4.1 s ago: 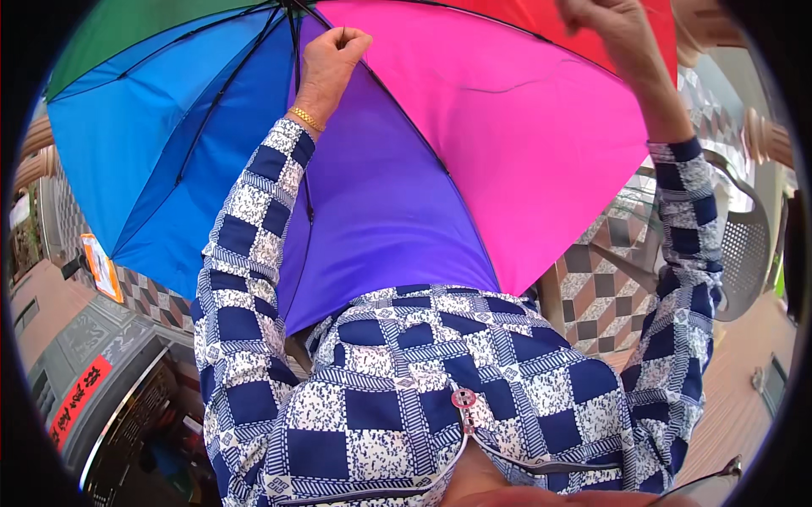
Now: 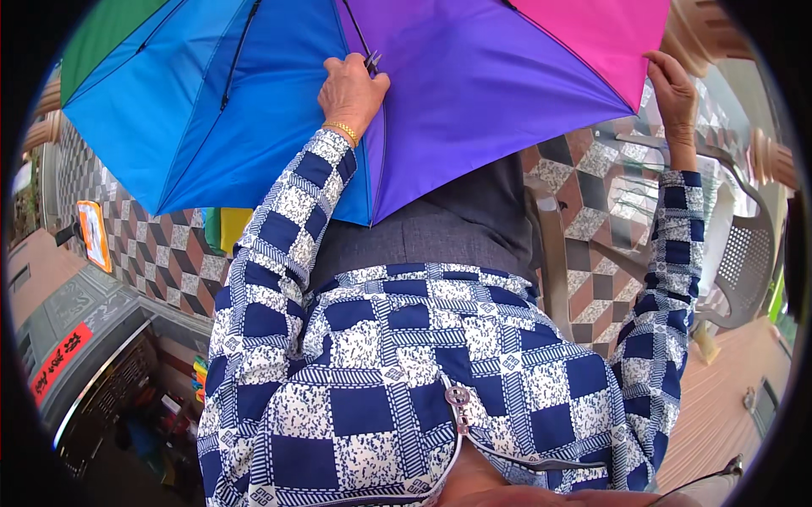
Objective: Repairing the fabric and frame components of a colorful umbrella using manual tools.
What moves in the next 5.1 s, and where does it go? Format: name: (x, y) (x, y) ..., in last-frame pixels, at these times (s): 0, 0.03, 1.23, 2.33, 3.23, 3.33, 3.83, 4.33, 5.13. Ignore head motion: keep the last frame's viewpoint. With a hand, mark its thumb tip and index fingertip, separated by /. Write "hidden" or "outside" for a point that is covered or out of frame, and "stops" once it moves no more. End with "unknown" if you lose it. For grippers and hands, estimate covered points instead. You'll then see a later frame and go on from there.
rainbow umbrella: (374, 101) (372, 102) (403, 66) (473, 85) (496, 72) (501, 69) (496, 67) (507, 69) (511, 72)
black thread snips: (373, 62) (372, 61) (364, 90) (414, 60) (411, 22) (411, 20) (416, 13) (428, 16) (434, 16)
sewing needle with thread: hidden hidden hidden (476, 35) (468, 14) (469, 10) outside (482, 1) (485, 0)
left hand: (382, 72)/(353, 68) (379, 72)/(352, 67) (368, 59)/(375, 70) (431, 23)/(431, 31) (449, 5)/(451, 11) (448, 4)/(450, 12) outside/(452, 4) outside/(461, 4) outside/(470, 5)
right hand: (650, 62)/(647, 51) (650, 60)/(648, 50) (562, 12)/(548, 3) (496, 29)/(486, 28) (484, 28)/(495, 36) (486, 32)/(495, 38) (498, 18)/(502, 27) (496, 21)/(505, 23) (503, 19)/(506, 23)

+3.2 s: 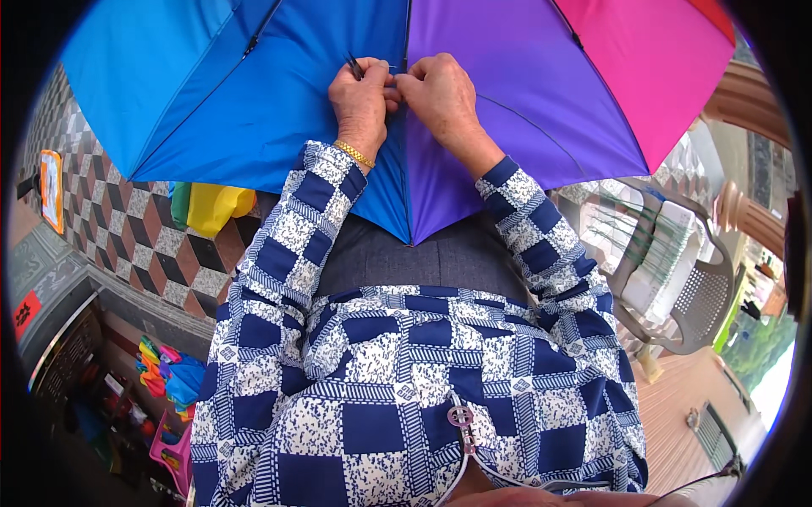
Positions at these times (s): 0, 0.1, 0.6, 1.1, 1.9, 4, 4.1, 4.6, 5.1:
rainbow umbrella: (406, 108) (410, 106) (404, 106) (414, 107) (415, 109) (348, 113) (360, 108) (364, 110) (369, 113)
black thread snips: (357, 71) (356, 70) (360, 66) (368, 68) (372, 68) (323, 112) (332, 108) (335, 105) (339, 101)
sewing needle with thread: (395, 67) (396, 65) (398, 58) (404, 60) (406, 59) (446, 53) (373, 81) (370, 89) (368, 85)
left hand: (383, 61)/(384, 64) (382, 60)/(383, 65) (382, 54)/(384, 61) (390, 55)/(390, 61) (395, 55)/(396, 62) (340, 96)/(344, 98) (344, 96)/(348, 97) unknown
right hand: (403, 78)/(413, 81) (405, 80)/(414, 83) (412, 72)/(417, 77) (413, 73)/(423, 72) (417, 72)/(422, 73) (473, 55)/(470, 46) (391, 83)/(390, 80) (383, 92)/(383, 89) (382, 88)/(379, 84)

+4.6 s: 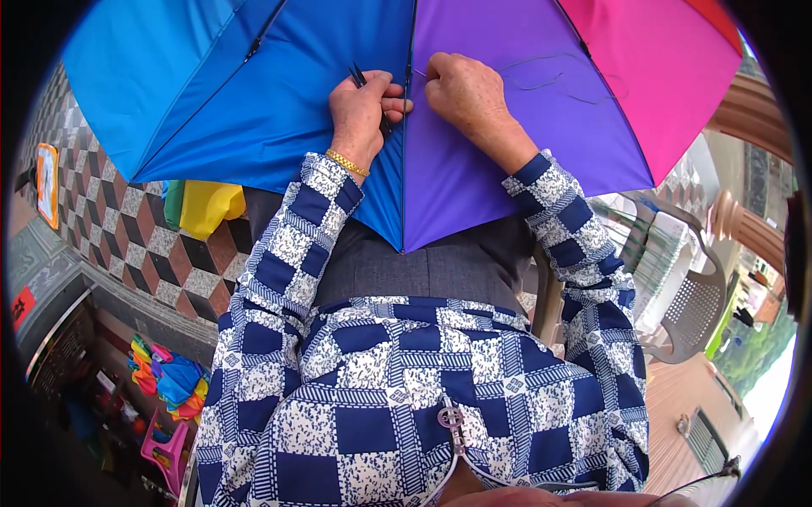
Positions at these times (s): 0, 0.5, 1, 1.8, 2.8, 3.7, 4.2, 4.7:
rainbow umbrella: (406, 101) (417, 105) (420, 114) (425, 109) (433, 120) (433, 120) (434, 120) (436, 113)
black thread snips: (366, 91) (374, 84) (372, 81) (369, 75) (383, 76) (384, 78) (397, 75) (394, 69)
sewing needle with thread: (420, 72) (418, 67) (415, 66) (409, 66) (423, 67) (423, 68) (434, 73) (448, 68)
right hand: (439, 79)/(437, 75) (439, 72)/(433, 67) (438, 68)/(436, 64) (443, 85)/(445, 83) (433, 85)/(446, 99) (433, 84)/(440, 98) (434, 84)/(440, 95) (471, 65)/(470, 61)

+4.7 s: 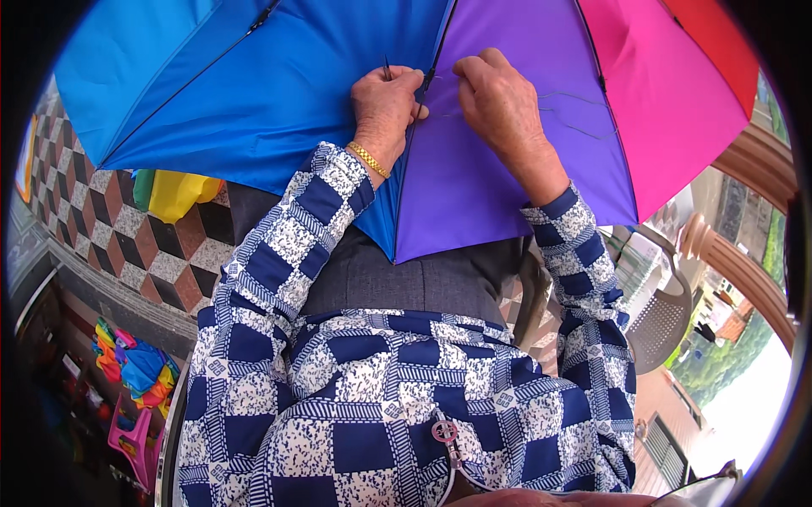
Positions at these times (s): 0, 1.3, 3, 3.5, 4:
rainbow umbrella: (422, 120) (419, 127) (415, 109) (402, 111) (426, 119)
black thread snips: (388, 72) (382, 73) (388, 44) (413, 70) (433, 35)
sewing needle with thread: (441, 77) (427, 74) hidden hidden (501, 99)
left hand: (422, 71)/(415, 76) (415, 70)/(413, 77) (418, 64)/(409, 54) (420, 77)/(423, 66) (462, 55)/(451, 57)

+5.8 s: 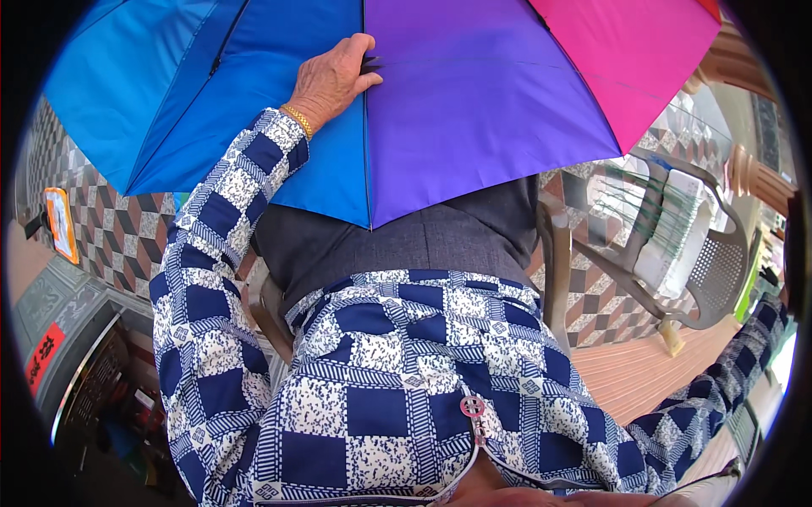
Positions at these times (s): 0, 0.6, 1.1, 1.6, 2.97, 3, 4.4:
rainbow umbrella: (370, 101) (370, 101) (370, 101) (375, 96) (398, 124) stops
black thread snips: (368, 65) (371, 69) (306, 44) (236, 52) (384, 63) (386, 65) (367, 70)
sewing needle with thread: hidden hidden (650, 139) (509, 135) (476, 199) (475, 198) (395, 85)
left hand: (373, 72)/(366, 58) (362, 78)/(350, 72) (325, 54)/(313, 46) (237, 61)/(222, 39) (404, 73)/(386, 86) (404, 74)/(386, 85) (395, 61)/(387, 77)

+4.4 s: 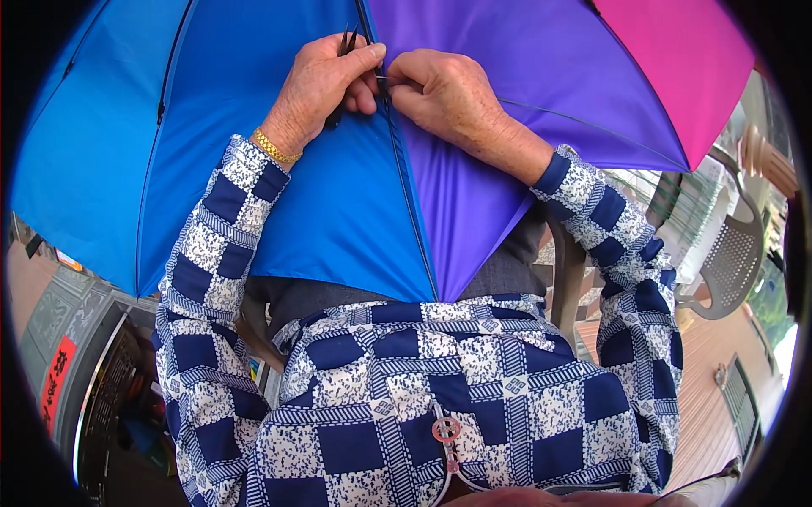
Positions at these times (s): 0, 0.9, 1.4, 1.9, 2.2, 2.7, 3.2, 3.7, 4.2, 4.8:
rainbow umbrella: (391, 133) (393, 138) (400, 135) (381, 138) (363, 145) (363, 121) (368, 62) (368, 62) (368, 62) (377, 103)
black thread snips: (344, 63) (345, 61) (353, 44) (351, 47) (332, 53) (342, 53) (333, 15) outside outside outside
sewing needle with thread: (386, 79) (378, 73) (382, 66) (399, 74) (371, 120) (373, 126) outside outside outside outside
left hand: (383, 48)/(373, 70) (383, 47)/(375, 67) (385, 44)/(374, 67) (376, 51)/(364, 72) (355, 56)/(348, 78) (369, 53)/(362, 76) (379, 3)/(372, 23) outside outside outside
right hand: (401, 87)/(399, 83) (400, 84)/(402, 79) (402, 79)/(406, 74) (418, 84)/(416, 80) (388, 127)/(392, 127) (391, 139)/(401, 137) outside outside outside outside

